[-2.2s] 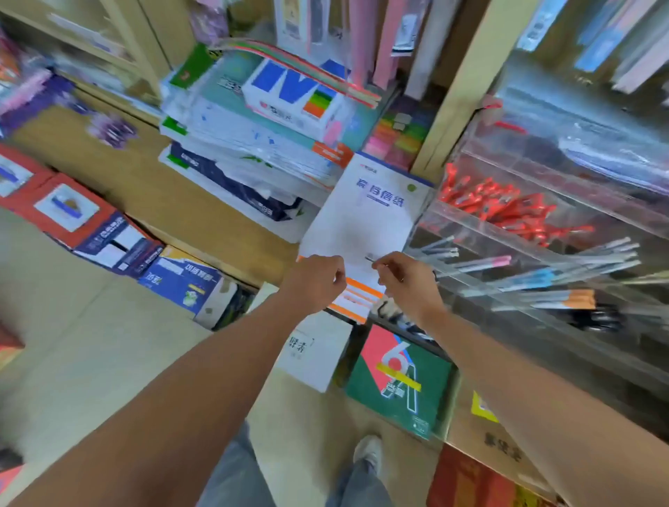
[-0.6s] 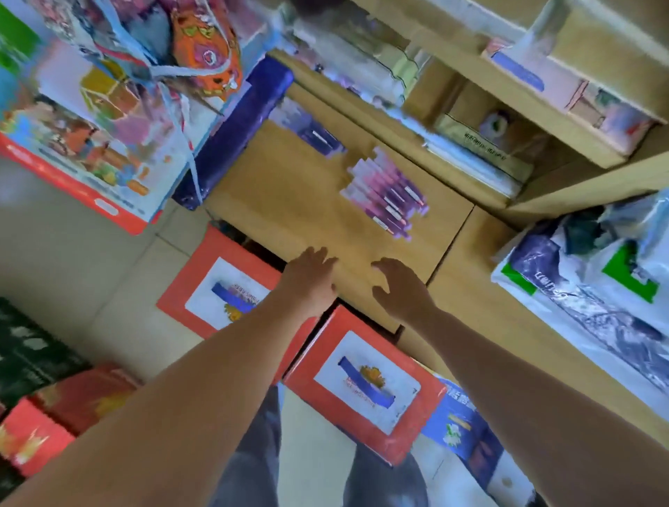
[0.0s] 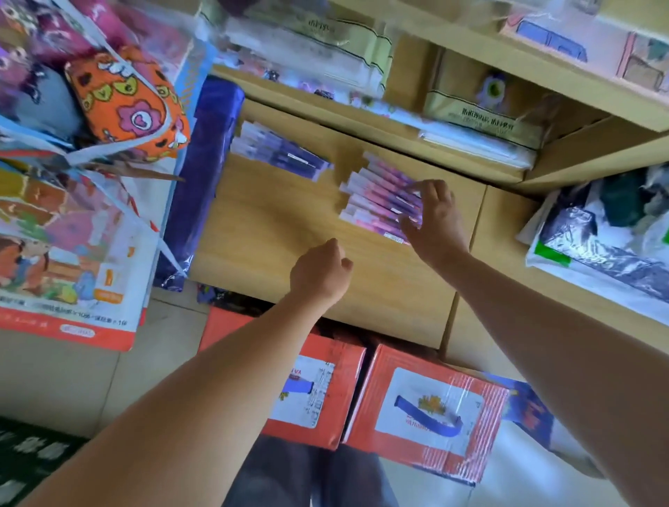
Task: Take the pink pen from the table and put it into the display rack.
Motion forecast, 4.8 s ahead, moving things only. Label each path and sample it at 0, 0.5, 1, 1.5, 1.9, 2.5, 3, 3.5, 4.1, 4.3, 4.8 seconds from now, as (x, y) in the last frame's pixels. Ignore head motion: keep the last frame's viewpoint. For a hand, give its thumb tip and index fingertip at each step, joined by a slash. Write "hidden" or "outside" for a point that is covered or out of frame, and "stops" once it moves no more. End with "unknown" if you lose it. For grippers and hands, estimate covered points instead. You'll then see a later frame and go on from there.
bunch of pink pens: (391, 178) (392, 202) (402, 223) (412, 225) (412, 226) (438, 230) (556, 316) outside outside outside outside
bunch of pink pens: (371, 222) (366, 243) (357, 238) (347, 218) (345, 219) (351, 213) (437, 247) outside outside outside outside
left hand: (344, 254)/(339, 250) (371, 228)/(348, 231) (379, 249)/(348, 226) (350, 234)/(334, 222) (347, 231)/(333, 222) (357, 225)/(346, 223) (482, 269)/(490, 293) outside outside outside outside
right hand: (404, 217)/(408, 190) (390, 225)/(411, 204) (393, 244)/(420, 229) (406, 244)/(429, 227) (407, 240)/(424, 236) (430, 237)/(425, 244) (546, 301)/(525, 328) outside outside outside outside

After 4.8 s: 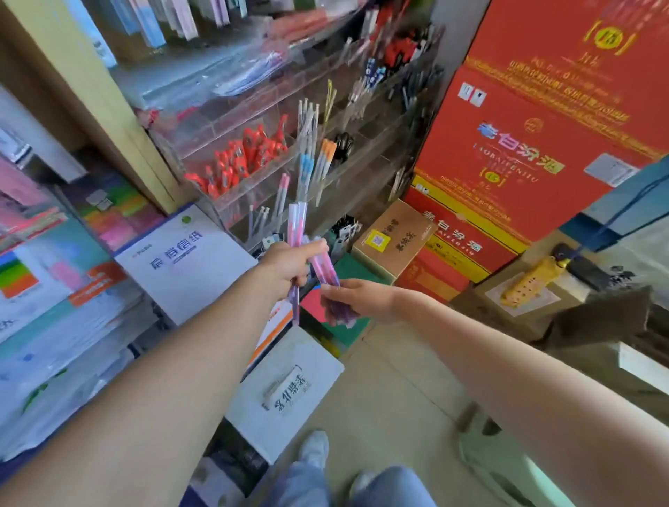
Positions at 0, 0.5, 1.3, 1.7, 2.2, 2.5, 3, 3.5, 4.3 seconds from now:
bunch of pink pens: (330, 282) (409, 173) (391, 91) (379, 90) (377, 96) stops
bunch of pink pens: (296, 246) (347, 178) (344, 156) (340, 151) (345, 147) (359, 141) (373, 136) (373, 114) (366, 124)
left hand: (327, 243)/(321, 257) (374, 168)/(365, 185) (352, 152)/(351, 157) (347, 150)/(348, 151) (353, 146)/(352, 150) (369, 146)/(369, 146) (380, 141)/(368, 139) (358, 152)/(344, 141) (351, 143)/(345, 139)
right hand: (319, 287)/(329, 316) (378, 192)/(376, 210) (372, 124)/(377, 131) (360, 128)/(365, 128) (367, 128)/(371, 120) (365, 120)/(362, 127) (377, 122)/(375, 123) (371, 107)/(376, 102) (364, 117)/(364, 115)

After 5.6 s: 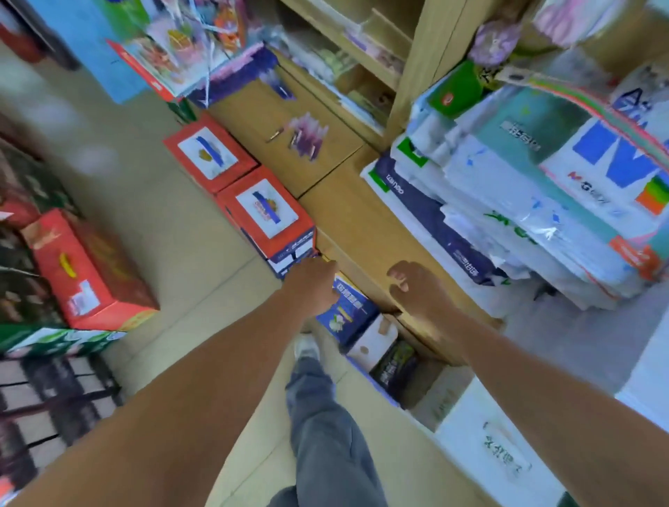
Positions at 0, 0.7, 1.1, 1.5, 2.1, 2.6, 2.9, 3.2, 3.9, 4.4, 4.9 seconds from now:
bunch of pink pens: (313, 139) (313, 139) (313, 139) (316, 138) (319, 137) (320, 134) (320, 138) (325, 139) (405, 218) outside outside
bunch of pink pens: (298, 134) (298, 134) (298, 134) (300, 129) (303, 125) (300, 120) (301, 127) (308, 120) (384, 188) (568, 394) outside
left hand: (335, 286)/(334, 265) (258, 144)/(260, 141) (278, 134)/(272, 123) (300, 137)/(287, 125) (294, 134)/(289, 120) (289, 126)/(286, 125) (297, 128)/(293, 133) (311, 119)/(300, 131) (369, 193)/(371, 193) (568, 405)/(551, 400) outside
right hand: (394, 286)/(388, 275) (310, 156)/(311, 157) (311, 141)/(325, 147) (308, 141)/(331, 143) (310, 148)/(331, 142) (315, 143)/(322, 148) (315, 139)/(314, 146) (320, 138)/(317, 145) (397, 212)/(383, 216) (639, 493)/(570, 485) outside

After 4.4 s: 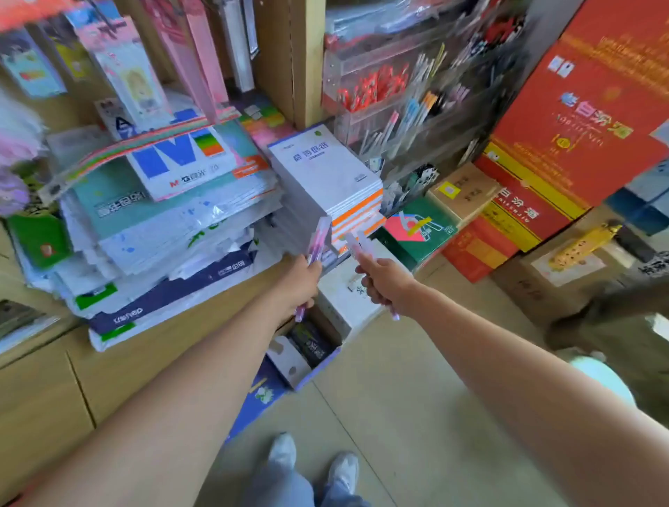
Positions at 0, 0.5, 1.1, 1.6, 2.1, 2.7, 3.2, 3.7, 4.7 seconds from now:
bunch of pink pens: (371, 272) (440, 190) (482, 127) (483, 88) (470, 76) (461, 87) (455, 94) stops
bunch of pink pens: (313, 256) (389, 173) (437, 124) (438, 99) (441, 97) (444, 97) (449, 95) (469, 106) (469, 83)
left hand: (317, 259)/(314, 268) (393, 175)/(389, 185) (445, 125)/(445, 132) (448, 98)/(443, 105) (450, 95)/(445, 101) (454, 93)/(448, 102) (459, 91)/(452, 95) (483, 103)/(474, 106) (460, 98)/(457, 97)
right hand: (358, 246)/(358, 274) (428, 182)/(435, 200) (476, 120)/(478, 132) (474, 91)/(477, 96) (463, 74)/(464, 82) (463, 82)/(467, 82) (473, 77)/(473, 75) (472, 83)/(477, 84) (473, 68)/(472, 73)

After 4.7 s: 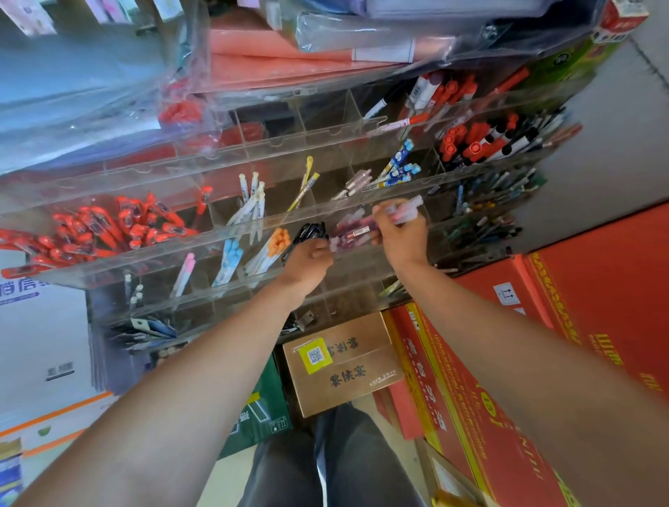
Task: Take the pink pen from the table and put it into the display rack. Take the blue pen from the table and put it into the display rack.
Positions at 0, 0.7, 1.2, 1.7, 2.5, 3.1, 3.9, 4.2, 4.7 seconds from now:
bunch of pink pens: (374, 224) (377, 215) (355, 229) stops
left hand: (330, 259)/(335, 248) (322, 265)/(331, 247) (315, 260)/(321, 236) (312, 259)/(323, 246) (295, 268)/(306, 259) outside outside outside outside
right hand: (377, 210)/(378, 213) (375, 205)/(374, 207) (342, 220)/(356, 212) (347, 237)/(354, 231) (326, 250)/(328, 250) (27, 442)/(28, 441) outside outside outside

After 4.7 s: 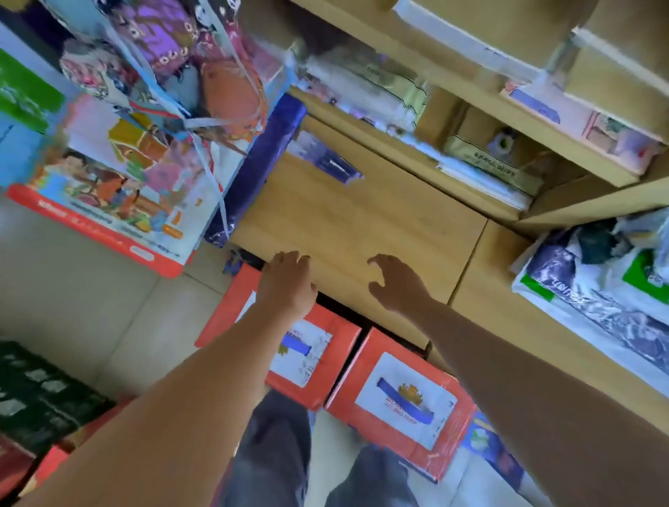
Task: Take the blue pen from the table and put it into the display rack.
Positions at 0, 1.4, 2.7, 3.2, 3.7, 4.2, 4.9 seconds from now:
bunch of blue pens: (323, 162) (305, 178) (406, 240) outside outside outside outside
bunch of blue pens: (329, 154) (339, 177) (452, 278) outside outside outside outside
left hand: (306, 279)/(306, 256) (314, 189)/(316, 181) (400, 258)/(406, 259) outside outside outside outside
right hand: (372, 281)/(369, 257) (348, 200)/(358, 184) (444, 285)/(434, 289) outside outside outside outside

